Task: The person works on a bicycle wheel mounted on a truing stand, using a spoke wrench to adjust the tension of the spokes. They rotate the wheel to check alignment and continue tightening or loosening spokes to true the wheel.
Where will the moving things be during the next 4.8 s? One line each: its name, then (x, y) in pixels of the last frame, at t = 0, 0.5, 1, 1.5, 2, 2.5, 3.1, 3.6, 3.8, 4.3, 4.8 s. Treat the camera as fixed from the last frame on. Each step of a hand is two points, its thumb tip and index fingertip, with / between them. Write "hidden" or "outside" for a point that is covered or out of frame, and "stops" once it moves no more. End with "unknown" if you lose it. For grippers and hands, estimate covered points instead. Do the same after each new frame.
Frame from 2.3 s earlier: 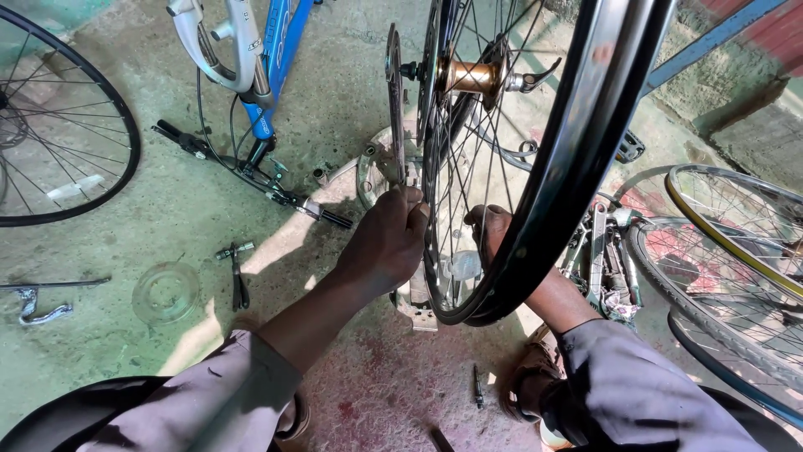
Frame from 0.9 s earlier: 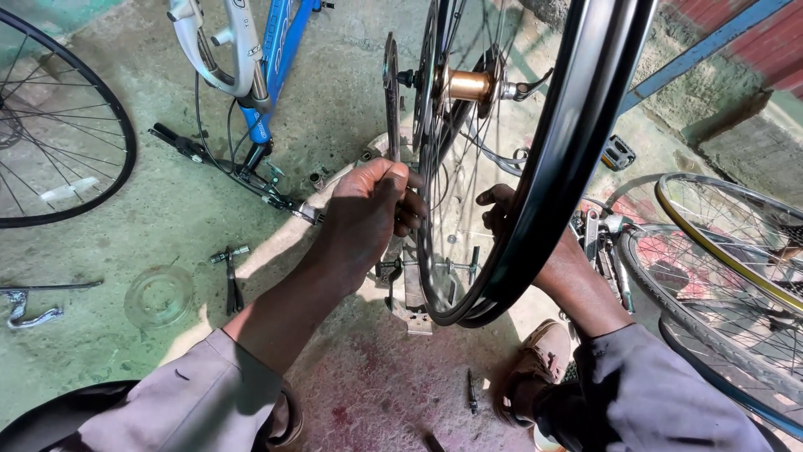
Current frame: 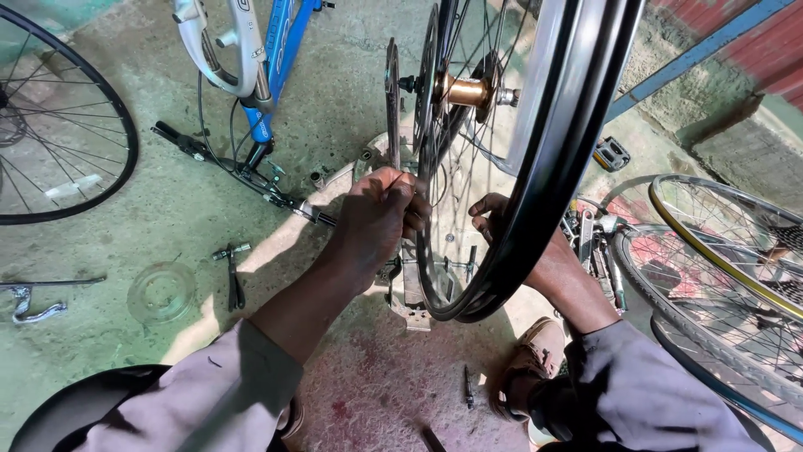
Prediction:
left hand: (407, 178)/(424, 189) (407, 185)/(418, 193) (408, 182)/(417, 191) (402, 196)/(410, 199) (406, 202)/(417, 204) (424, 200)/(431, 196) (425, 167)/(445, 209) (396, 217)/(394, 209) (387, 233)/(377, 225) (391, 217)/(385, 214) (405, 202)/(405, 194)
right hand: (473, 220)/(476, 214) (478, 222)/(480, 217) (481, 222)/(482, 217) (479, 223)/(482, 224) (485, 225)/(476, 214) (477, 204)/(469, 206) (482, 201)/(469, 208) (477, 201)/(465, 207) (476, 203)/(465, 208) (477, 188)/(458, 197) (498, 183)/(498, 158)

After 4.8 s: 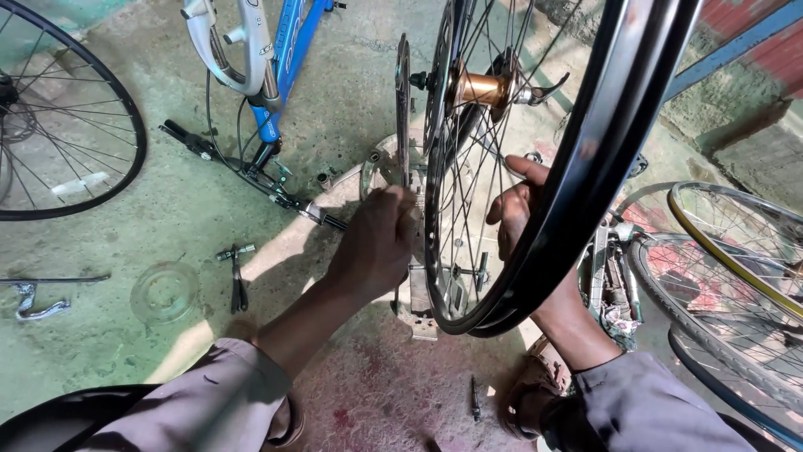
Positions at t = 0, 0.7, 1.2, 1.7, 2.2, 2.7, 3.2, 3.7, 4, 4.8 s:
left hand: (410, 213)/(411, 205) (380, 240)/(372, 261) (386, 252)/(384, 257) (389, 261)/(382, 243) (400, 207)/(402, 203) (418, 205)/(408, 205) (424, 207)/(421, 211) (421, 200)/(424, 213) (425, 199)/(430, 211) (429, 197)/(434, 221)
right hand: (508, 197)/(508, 169) (474, 210)/(462, 217) (473, 208)/(462, 222) (474, 207)/(463, 221) (504, 194)/(488, 226) (562, 160)/(549, 176) (519, 182)/(505, 194) (503, 202)/(493, 214) (500, 207)/(490, 219) (496, 209)/(486, 220)

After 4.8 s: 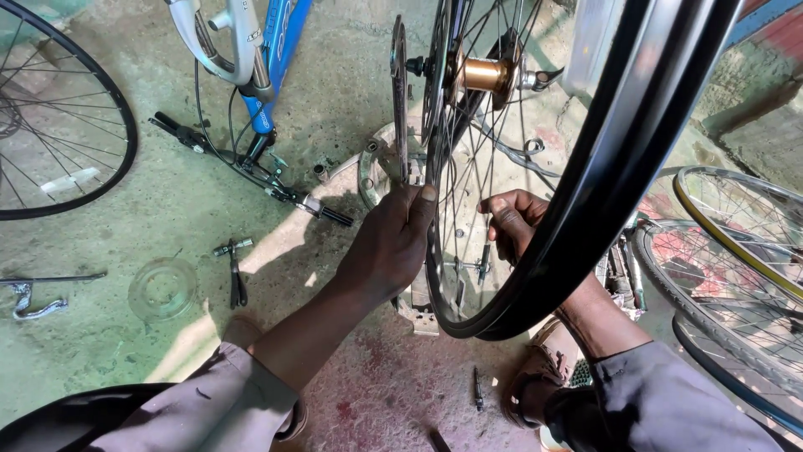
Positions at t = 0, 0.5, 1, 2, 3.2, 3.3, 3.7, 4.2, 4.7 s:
left hand: (427, 188)/(434, 213) (400, 147)/(444, 179) (433, 183)/(435, 200) (424, 175)/(430, 195) (432, 182)/(449, 208) (438, 180)/(461, 205) (416, 163)/(463, 179) (428, 180)/(431, 174) (456, 198)/(441, 196)

